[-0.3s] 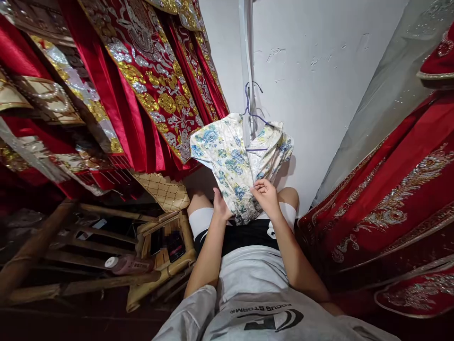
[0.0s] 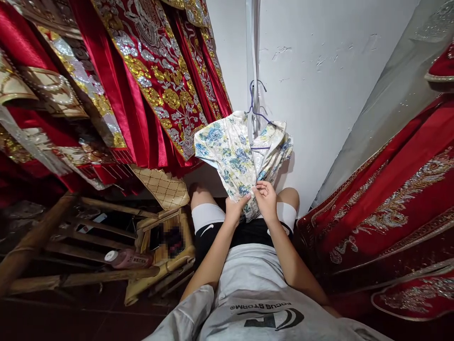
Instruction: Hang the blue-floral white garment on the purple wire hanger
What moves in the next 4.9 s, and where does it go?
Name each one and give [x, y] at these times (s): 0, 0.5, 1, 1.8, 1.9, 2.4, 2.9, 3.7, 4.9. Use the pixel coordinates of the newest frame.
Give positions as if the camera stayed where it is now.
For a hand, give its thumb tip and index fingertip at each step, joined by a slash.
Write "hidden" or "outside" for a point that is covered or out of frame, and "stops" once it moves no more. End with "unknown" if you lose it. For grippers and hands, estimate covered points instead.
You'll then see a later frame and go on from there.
blue-floral white garment: [241, 162] [242, 162] [241, 161] [251, 160] [251, 160] [250, 160] [251, 159] [247, 160] [255, 165]
left hand: [252, 195]/[245, 188] [250, 196]/[244, 189] [246, 195]/[241, 190] [252, 195]/[248, 184] [252, 194]/[249, 185] [252, 193]/[251, 193] [252, 195]/[252, 196] [251, 198]/[252, 201] [261, 122]/[262, 124]
right hand: [254, 188]/[257, 184] [257, 187]/[256, 187] [257, 187]/[256, 189] [253, 189]/[252, 193] [253, 189]/[252, 194] [252, 190]/[251, 195] [257, 188]/[256, 191] [270, 149]/[270, 153] [267, 118]/[267, 123]

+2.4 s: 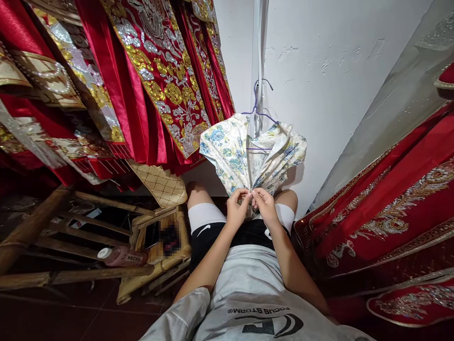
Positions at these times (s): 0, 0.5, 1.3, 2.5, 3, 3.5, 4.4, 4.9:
blue-floral white garment: [251, 160] [253, 159] [249, 160] [256, 166] [253, 165] [254, 163] [267, 184] [256, 203]
left hand: [252, 194]/[251, 194] [252, 196]/[252, 197] [251, 199]/[252, 202] [264, 122]/[266, 124] [245, 97]/[242, 108] [205, 163]/[206, 166] [244, 165]/[245, 168] [273, 190]/[275, 191]
right hand: [252, 191]/[251, 195] [257, 189]/[256, 192] [272, 150]/[272, 154] [272, 118]/[271, 124] [257, 150]/[255, 153] [260, 159]/[259, 163] [255, 181]/[252, 189] [276, 173]/[256, 178]

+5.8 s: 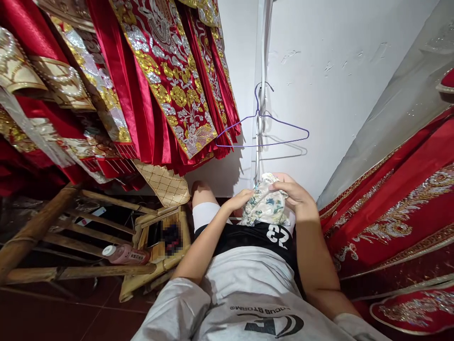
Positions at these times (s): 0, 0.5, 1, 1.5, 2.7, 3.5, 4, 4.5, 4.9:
blue-floral white garment: [265, 201] [243, 178] [254, 178] [255, 178] [267, 164] [274, 147] [212, 199] [248, 160] [250, 169]
purple wire hanger: [261, 129] [261, 129] [261, 129] [261, 129] [261, 129] [256, 110] [206, 160] [268, 114] [266, 123]
left hand: [261, 192]/[254, 204] [217, 176]/[216, 172] [225, 151]/[226, 152] [221, 143]/[227, 145] [222, 137]/[220, 142] [232, 136]/[227, 141] [230, 124]/[244, 141] [222, 134]/[236, 140] [238, 177]/[234, 172]
right hand: [267, 191]/[266, 187] [270, 146]/[269, 147] [281, 151]/[283, 156] [280, 153]/[284, 158] [300, 112]/[281, 128] [319, 104]/[306, 98] [254, 187]/[245, 150] [285, 146]/[300, 120] [275, 151]/[284, 122]

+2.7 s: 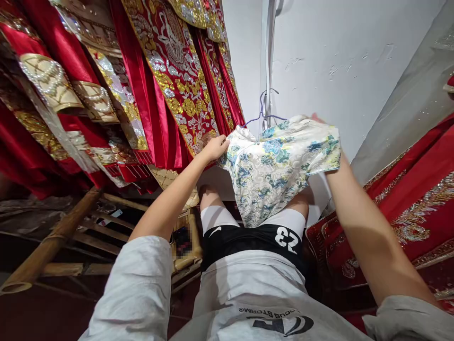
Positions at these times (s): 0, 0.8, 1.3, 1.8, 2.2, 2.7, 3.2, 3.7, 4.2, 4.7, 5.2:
blue-floral white garment: [273, 166] [279, 149] [220, 201] [254, 163] [256, 171] [258, 164] [259, 164] [259, 165] [262, 164] [261, 164] [265, 166]
purple wire hanger: [265, 121] [260, 116] [216, 164] [272, 119] [270, 128] stops
left hand: [229, 141]/[227, 146] [239, 140]/[234, 145] [237, 129]/[250, 144] [229, 138]/[243, 143] [245, 179]/[241, 174] [254, 185]/[250, 187] [254, 186]/[250, 188] [252, 187]/[249, 188] [264, 193]/[264, 186] [265, 197]/[266, 197] [266, 203]/[268, 204]
right hand: [304, 115]/[286, 130] [323, 106]/[310, 101] [260, 188]/[251, 153] [291, 148]/[305, 122] [281, 153]/[289, 124] [254, 189]/[259, 192] [264, 186]/[268, 196] [265, 186]/[267, 196] [262, 187]/[265, 197] [270, 153]/[270, 161] [277, 127]/[276, 135]

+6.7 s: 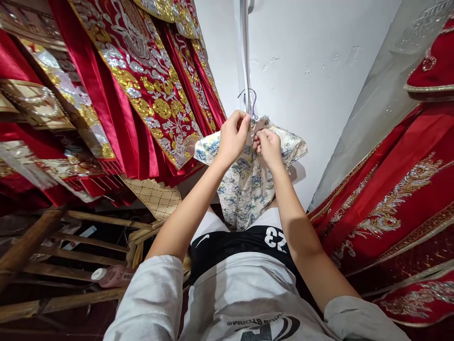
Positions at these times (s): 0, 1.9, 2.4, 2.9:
blue-floral white garment: [248, 170] [243, 195] [246, 189] [260, 215]
left hand: [252, 113]/[250, 124] [253, 172]/[251, 186] [226, 158]/[230, 153] [249, 183]/[246, 200]
right hand: [257, 124]/[255, 138] [242, 175]/[236, 179] [263, 160]/[247, 171] [263, 170]/[249, 198]

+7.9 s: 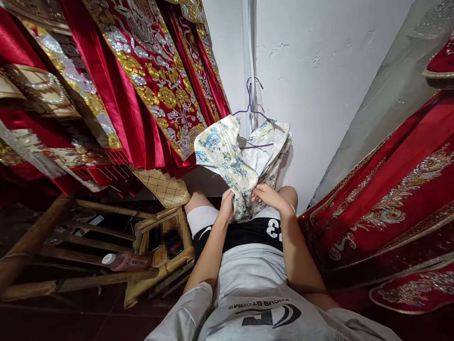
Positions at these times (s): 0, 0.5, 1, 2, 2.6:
right hand: [253, 193]/[252, 198] [255, 188]/[256, 191] [264, 180]/[267, 177] [256, 144]/[264, 141] [249, 126]/[261, 123]

